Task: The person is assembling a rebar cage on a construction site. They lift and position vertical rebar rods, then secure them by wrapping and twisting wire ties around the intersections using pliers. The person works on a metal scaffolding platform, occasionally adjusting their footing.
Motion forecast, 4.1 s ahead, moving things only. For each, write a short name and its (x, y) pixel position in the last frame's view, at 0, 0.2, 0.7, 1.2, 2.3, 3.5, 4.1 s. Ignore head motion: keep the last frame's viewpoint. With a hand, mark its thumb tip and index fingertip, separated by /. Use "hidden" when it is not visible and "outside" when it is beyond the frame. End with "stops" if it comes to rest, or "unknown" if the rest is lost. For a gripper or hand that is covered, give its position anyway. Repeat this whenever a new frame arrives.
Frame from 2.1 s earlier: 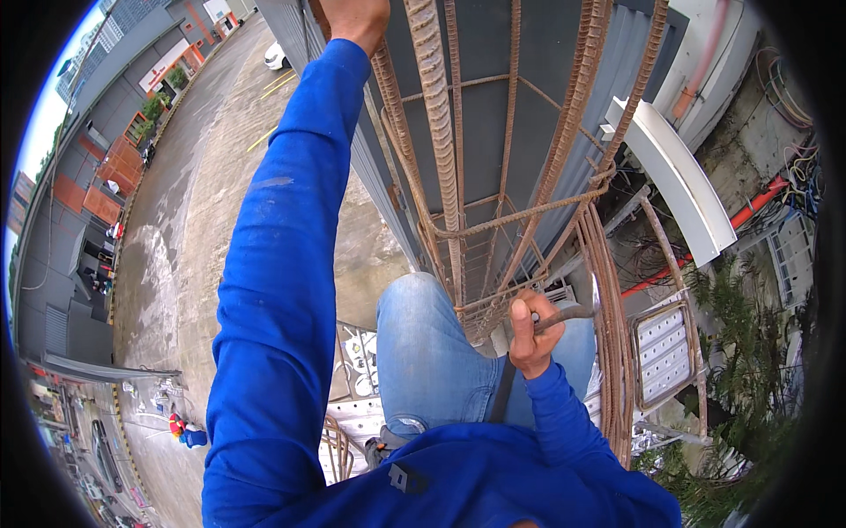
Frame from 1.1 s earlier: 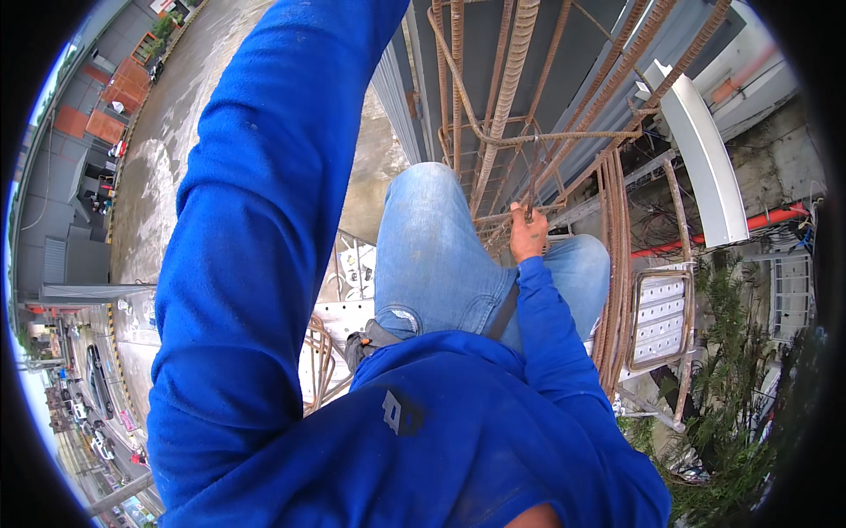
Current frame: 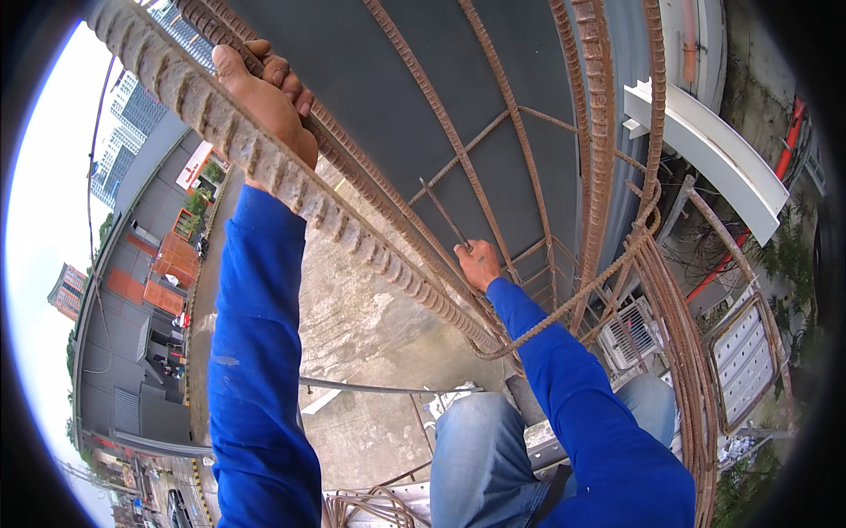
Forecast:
bent steel rebar tying hook: (446, 216) (466, 203) (520, 174) (510, 180) (639, 353) (558, 350) (551, 342)
left hand: (232, 51)/(279, 50) (247, 27)/(293, 24) (239, 28)/(279, 30) (209, 54)/(248, 49) (235, 57)/(274, 52) (245, 36)/(282, 43) (255, 38)/(287, 34)
right hand: (459, 249)/(464, 253) (470, 224)/(476, 230) (511, 193)/(513, 203) (507, 212)/(509, 218) (654, 388)/(637, 409) (576, 370)/(572, 390) (561, 376)/(555, 390)

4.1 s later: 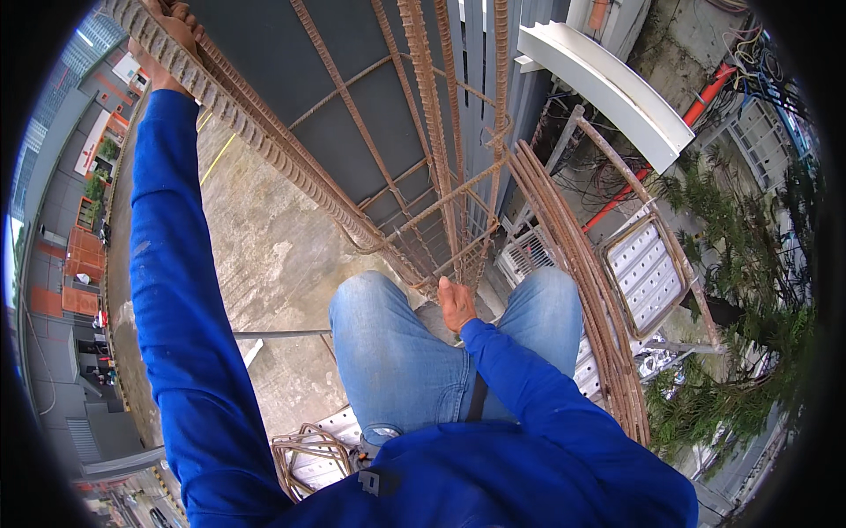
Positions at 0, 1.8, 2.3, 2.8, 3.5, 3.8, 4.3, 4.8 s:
bent steel rebar tying hook: (426, 252) (479, 226) (435, 229) (445, 259) (438, 294) (452, 257) (310, 123) (336, 150)
right hand: (440, 281)/(439, 299) (492, 257)/(487, 286) (428, 267)/(442, 281) (441, 288)/(452, 300) (465, 314)/(478, 318) (466, 275)/(476, 276) (331, 149)/(338, 156) (347, 170)/(356, 175)

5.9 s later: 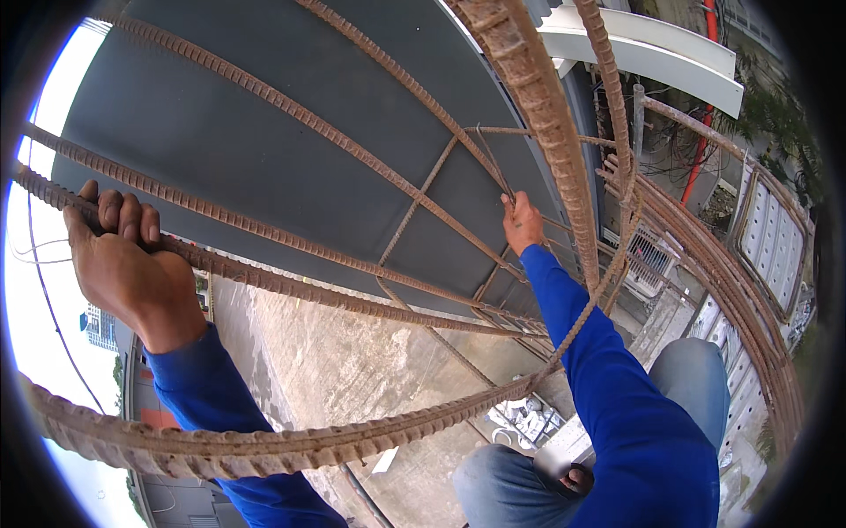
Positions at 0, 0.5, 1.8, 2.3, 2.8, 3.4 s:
bent steel rebar tying hook: (496, 166) (535, 323) (581, 354) (609, 335) (598, 303) (500, 65)
left hand: (76, 212)/(95, 182) (101, 216)/(114, 184) unknown
right hand: (492, 195)/(505, 201) (562, 338)/(579, 334) (603, 371)/(604, 378) (626, 358)/(638, 358) (598, 354)/(603, 358) (515, 126)/(484, 155)

